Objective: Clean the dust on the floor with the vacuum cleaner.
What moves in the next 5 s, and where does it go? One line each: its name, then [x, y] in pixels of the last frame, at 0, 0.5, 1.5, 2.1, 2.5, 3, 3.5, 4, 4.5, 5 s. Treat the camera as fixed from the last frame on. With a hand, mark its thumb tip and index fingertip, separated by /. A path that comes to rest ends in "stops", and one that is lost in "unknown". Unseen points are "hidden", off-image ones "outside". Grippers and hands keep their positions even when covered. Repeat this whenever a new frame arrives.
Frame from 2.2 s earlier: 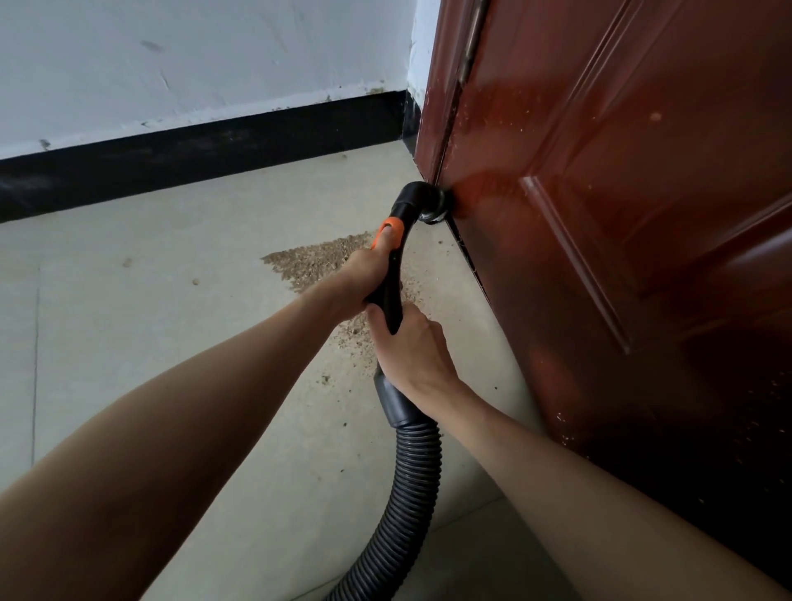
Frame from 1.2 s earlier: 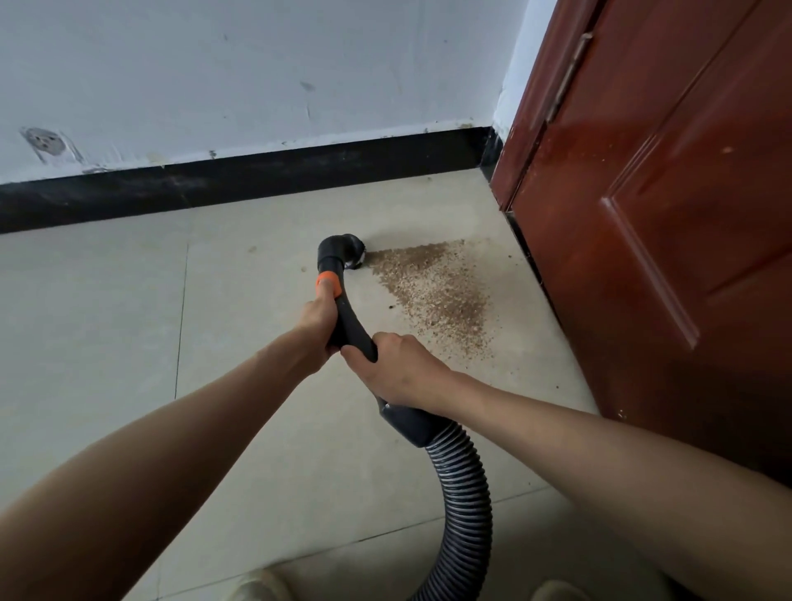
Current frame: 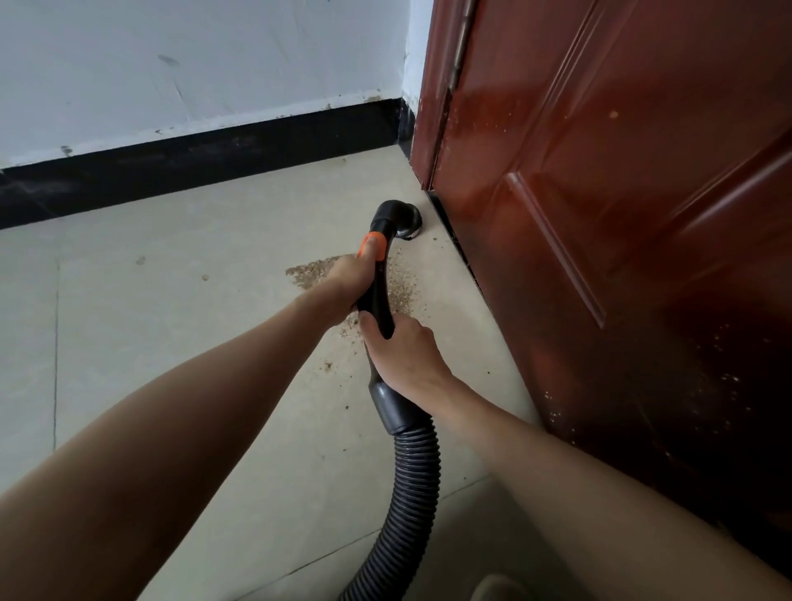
black vacuum hose with orange-collared nozzle: [402, 411] [425, 439] [359, 477] [398, 470] [404, 442] [409, 454] [324, 495] [293, 558] [313, 589] [374, 570]
left hand: [378, 233]/[379, 274] [411, 251]/[408, 290] [248, 319]/[257, 341] [318, 289]/[325, 319] [359, 261]/[361, 295] [370, 267]/[373, 300] [242, 276]/[260, 312] [221, 331]/[241, 367] [251, 342]/[267, 382] [312, 332]/[326, 371]
right hand: [361, 311]/[372, 340] [390, 330]/[400, 362] [245, 403]/[290, 425] [313, 374]/[340, 407] [345, 342]/[363, 377] [358, 340]/[368, 382] [226, 374]/[258, 410] [197, 426]/[230, 463] [223, 441]/[257, 483] [298, 430]/[322, 475]

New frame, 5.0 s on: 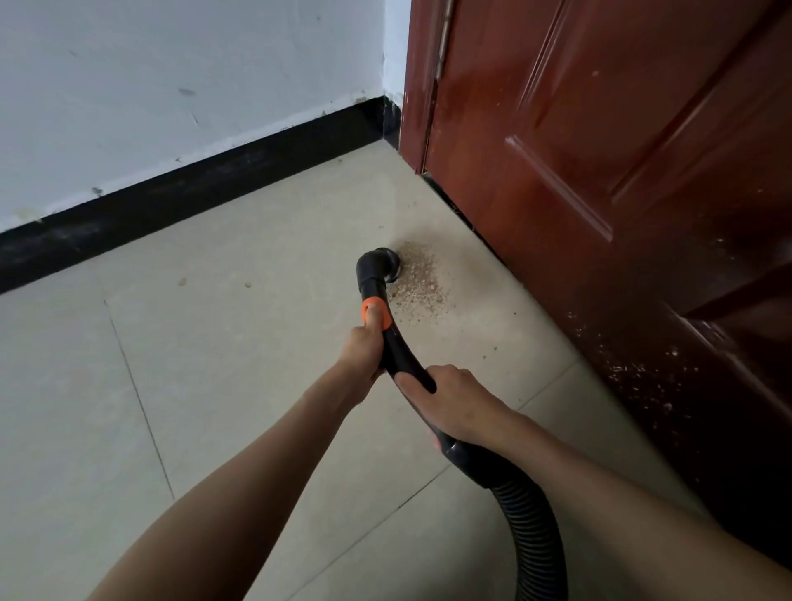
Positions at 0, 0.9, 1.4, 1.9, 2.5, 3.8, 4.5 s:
black vacuum hose with orange-collared nozzle: [483, 465] [475, 404] [461, 364] [516, 436] [555, 505] outside [544, 515]
left hand: [376, 300]/[390, 333] [413, 240]/[420, 276] [427, 218]/[427, 250] [471, 266]/[467, 294] [511, 312]/[501, 340] [568, 388]/[545, 411] [526, 336]/[513, 352]
right hand: [394, 372]/[422, 404] [419, 307]/[436, 341] [425, 273]/[433, 306] [476, 334]/[478, 370] [514, 390]/[510, 427] [574, 468]/[568, 514] [533, 377]/[517, 423]

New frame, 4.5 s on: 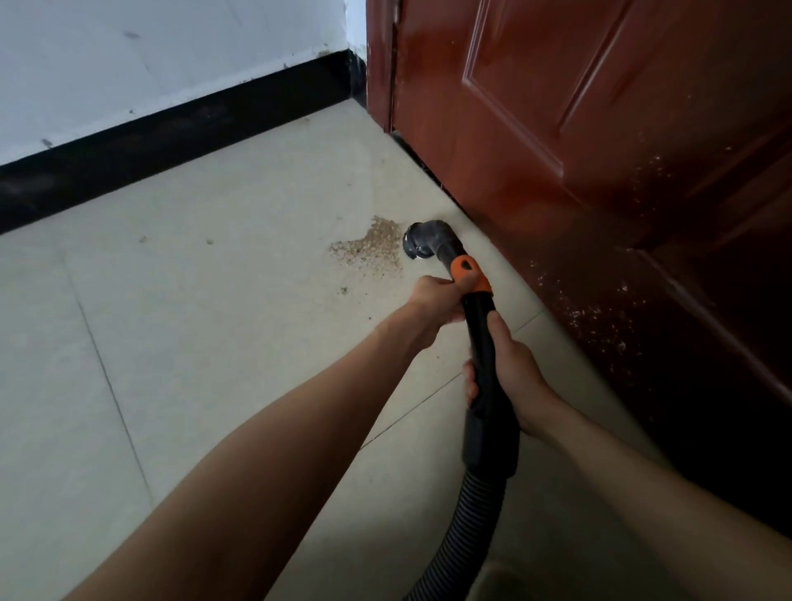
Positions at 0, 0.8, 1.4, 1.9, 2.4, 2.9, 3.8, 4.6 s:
black vacuum hose with orange-collared nozzle: [491, 446] [459, 399] [494, 469] [458, 386] [500, 430] [507, 454] [469, 449] [433, 437]
left hand: [477, 276]/[469, 296] [438, 248]/[439, 262] [481, 294]/[473, 309] [429, 229]/[424, 249] [463, 258]/[460, 279] [453, 278]/[453, 295] [411, 274]/[414, 292] [355, 271]/[366, 285]
right hand: [482, 314]/[466, 360] [447, 280]/[434, 330] [487, 332]/[469, 380] [436, 259]/[426, 305] [473, 287]/[462, 339] [464, 306]/[460, 361] [421, 303]/[418, 362] [362, 298]/[374, 355]

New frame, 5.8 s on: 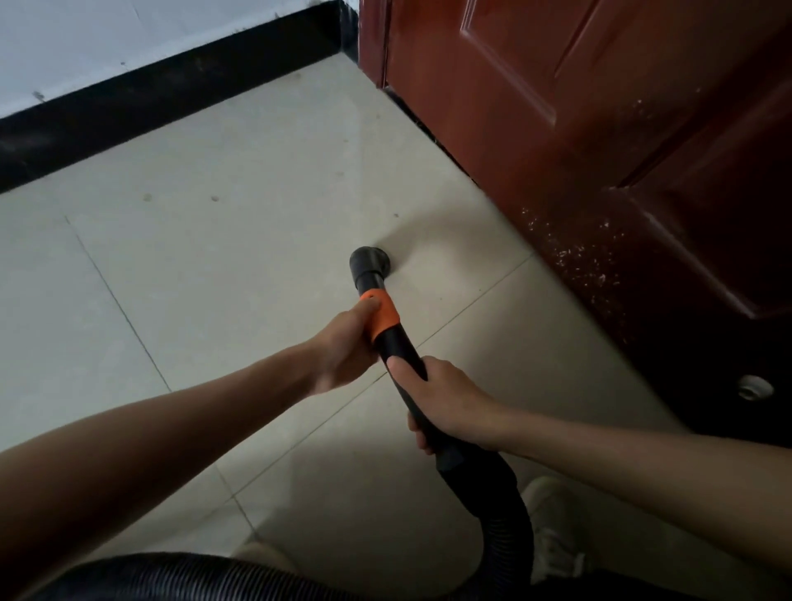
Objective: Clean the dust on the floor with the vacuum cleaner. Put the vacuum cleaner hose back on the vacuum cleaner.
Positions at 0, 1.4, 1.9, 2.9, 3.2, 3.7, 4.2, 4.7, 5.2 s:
black vacuum hose with orange-collared nozzle: [480, 480] [536, 477] [515, 442] [431, 337] [378, 262] [108, 17] hidden hidden hidden
left hand: [382, 298]/[394, 315] [489, 269]/[483, 297] [456, 257]/[452, 280] [353, 181]/[356, 197] [250, 72]/[273, 109] outside unknown
right hand: [386, 355]/[404, 390] [496, 329]/[489, 366] [467, 313]/[465, 351] [388, 295]/[397, 306] [315, 218]/[332, 217] outside unknown

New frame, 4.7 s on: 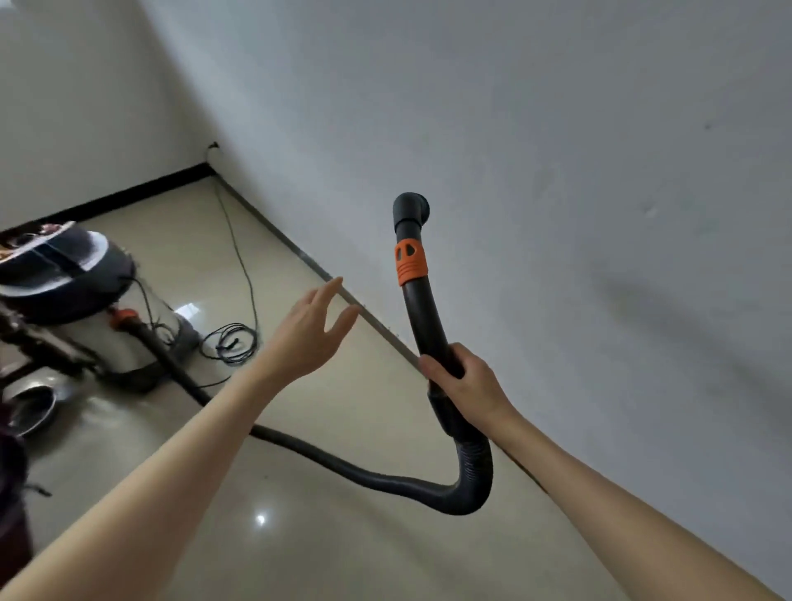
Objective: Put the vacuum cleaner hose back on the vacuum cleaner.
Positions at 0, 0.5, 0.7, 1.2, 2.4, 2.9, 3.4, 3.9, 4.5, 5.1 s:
black vacuum hose with orange-collared nozzle: [463, 430] [330, 285] [299, 256] [259, 208] [173, 189] [128, 200] [150, 244] [219, 288] [223, 290] [218, 284]
left hand: [355, 305]/[338, 275] outside outside outside outside outside outside [63, 295]/[58, 300] [80, 297]/[71, 311] [72, 291]/[65, 303]
right hand: [418, 357]/[429, 364] [124, 160]/[156, 178] [41, 125]/[67, 131] [33, 106]/[54, 107] [5, 130]/[4, 115] outside outside [87, 283]/[99, 277] [94, 287]/[104, 283] [88, 269]/[98, 270]

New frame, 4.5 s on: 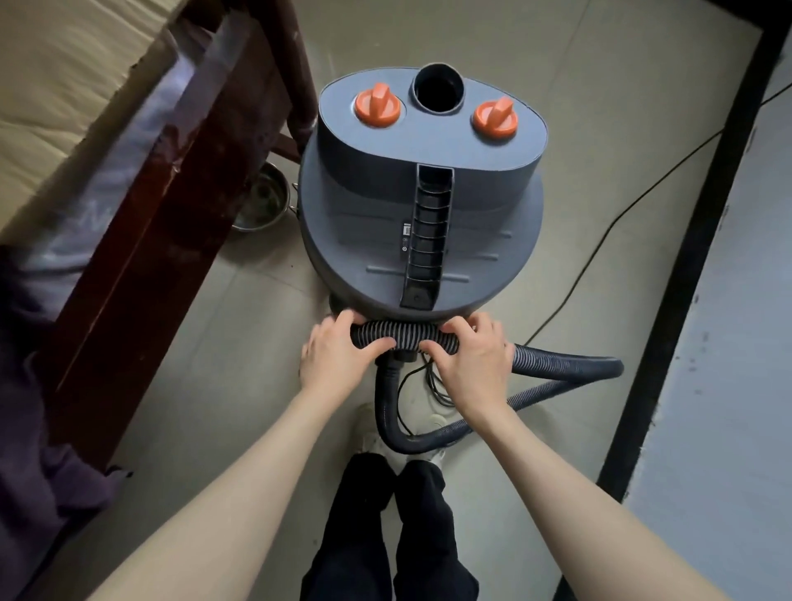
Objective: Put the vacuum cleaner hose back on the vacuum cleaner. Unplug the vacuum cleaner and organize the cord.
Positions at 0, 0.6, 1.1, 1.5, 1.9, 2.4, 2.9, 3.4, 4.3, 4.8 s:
black vacuum hose with orange-collared nozzle: [535, 363] [542, 361] [556, 365] [556, 365] [556, 365] hidden hidden hidden hidden hidden
black power cord with plug: [609, 229] [609, 229] [609, 229] [609, 229] [609, 229] [609, 229] [609, 229] [609, 229] [628, 206] [609, 214]
left hand: [391, 336]/[362, 321] [390, 342]/[366, 317] outside unknown
right hand: [423, 339]/[444, 328] [453, 335]/[464, 317] outside unknown

